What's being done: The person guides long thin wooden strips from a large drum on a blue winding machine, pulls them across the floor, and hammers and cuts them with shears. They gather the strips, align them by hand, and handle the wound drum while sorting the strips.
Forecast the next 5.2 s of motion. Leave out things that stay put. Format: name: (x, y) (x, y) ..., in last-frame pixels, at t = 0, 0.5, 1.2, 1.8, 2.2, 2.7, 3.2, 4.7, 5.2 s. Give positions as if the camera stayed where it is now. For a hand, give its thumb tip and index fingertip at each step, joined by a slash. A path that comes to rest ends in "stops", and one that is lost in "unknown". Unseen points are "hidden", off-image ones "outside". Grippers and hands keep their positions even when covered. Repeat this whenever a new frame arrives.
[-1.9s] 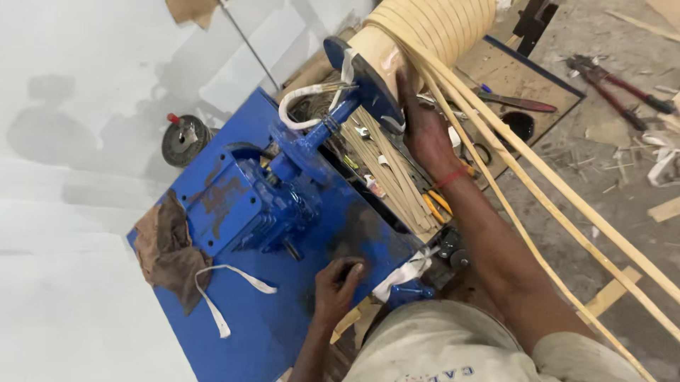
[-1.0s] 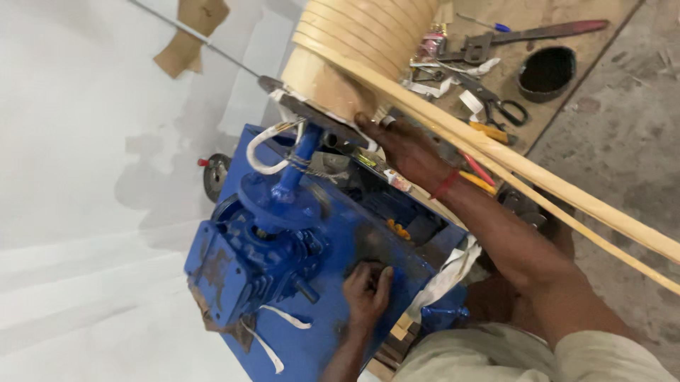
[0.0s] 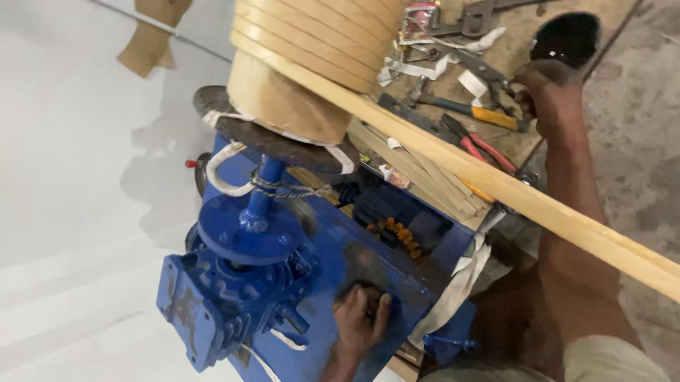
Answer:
left hand: (387, 295)/(377, 300) (391, 283)/(378, 288) (389, 282)/(377, 288) (388, 278)/(376, 288) (386, 278)/(376, 284) (387, 276)/(373, 286) (383, 283)/(372, 296) (382, 253)/(376, 262) (376, 254)/(373, 261)
right hand: (510, 75)/(510, 69) (355, 110)/(362, 105) (379, 130)/(365, 106) (341, 64)/(337, 60) (366, 104)/(359, 101) (375, 121)/(379, 135) (532, 65)/(592, 1) (235, 17)/(273, 24) (229, 33)/(207, 20)

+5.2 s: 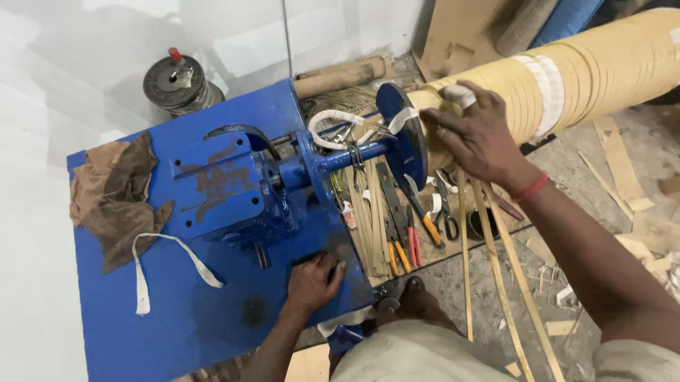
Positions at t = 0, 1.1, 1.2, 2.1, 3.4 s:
right hand: (437, 124)/(423, 100) (424, 95)/(420, 84) (413, 83)/(411, 79) (540, 84)/(525, 67) (545, 150)/(549, 115)

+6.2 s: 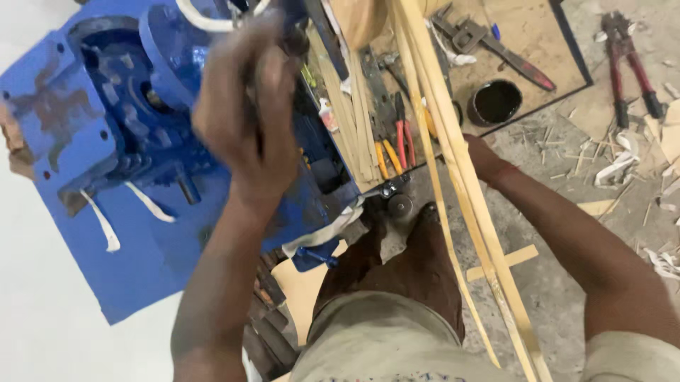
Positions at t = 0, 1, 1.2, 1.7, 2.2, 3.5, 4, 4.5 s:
hammer with orange and black handle: (422, 109) (537, 127) (609, 86) outside outside (479, 155) (445, 94) hidden
bunch of long thin wooden strips: (467, 202) (467, 202) (467, 202) (467, 202) (467, 202) (467, 202) (467, 202) (495, 259)
left hand: (268, 89)/(273, 76) (347, 191)/(339, 186) (349, 190)/(339, 185) (349, 188)/(340, 182) (345, 187)/(338, 185) outside unknown
right hand: (441, 164)/(437, 147) (534, 110)/(519, 129) outside outside unknown

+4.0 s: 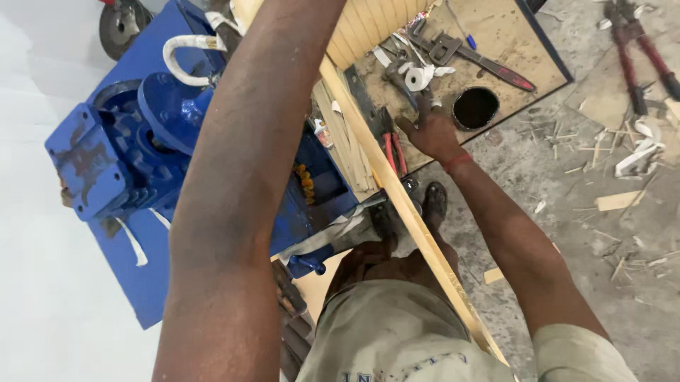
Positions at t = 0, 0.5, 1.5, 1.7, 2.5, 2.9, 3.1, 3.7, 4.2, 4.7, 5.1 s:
hammer with orange and black handle: (416, 109) hidden hidden hidden (406, 118) (406, 118) (406, 118) (406, 118) (406, 118) (406, 108) (374, 180)
bunch of long thin wooden strips: (409, 218) (440, 259) (438, 283) (449, 284) (433, 259) (452, 277) (455, 267) (468, 284) (446, 243) stops
right hand: (399, 116)/(412, 95) (470, 190)/(432, 196) (479, 286)/(468, 295) (487, 290)/(480, 304) (465, 262)/(457, 275) (414, 191)/(416, 219) (425, 185)/(425, 209) (450, 244)/(442, 227) (387, 163)/(399, 150) (404, 117)/(413, 120) (365, 181)/(375, 182)

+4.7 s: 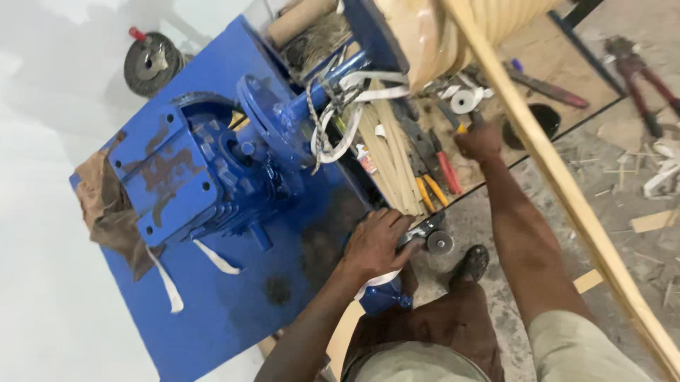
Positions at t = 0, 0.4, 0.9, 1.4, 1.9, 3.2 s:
hammer with orange and black handle: (459, 127) (469, 188) (455, 135) (442, 115) (457, 139) hidden
left hand: (418, 245)/(413, 221) (424, 233)/(413, 224) (427, 225)/(419, 218) (429, 227)/(421, 219) (432, 226)/(425, 218) (402, 193)/(398, 181)
right hand: (455, 137)/(463, 140) (454, 191)/(458, 194) (443, 141)/(452, 145) (442, 115)/(448, 127) (445, 110)/(446, 118) (530, 106)/(522, 110)

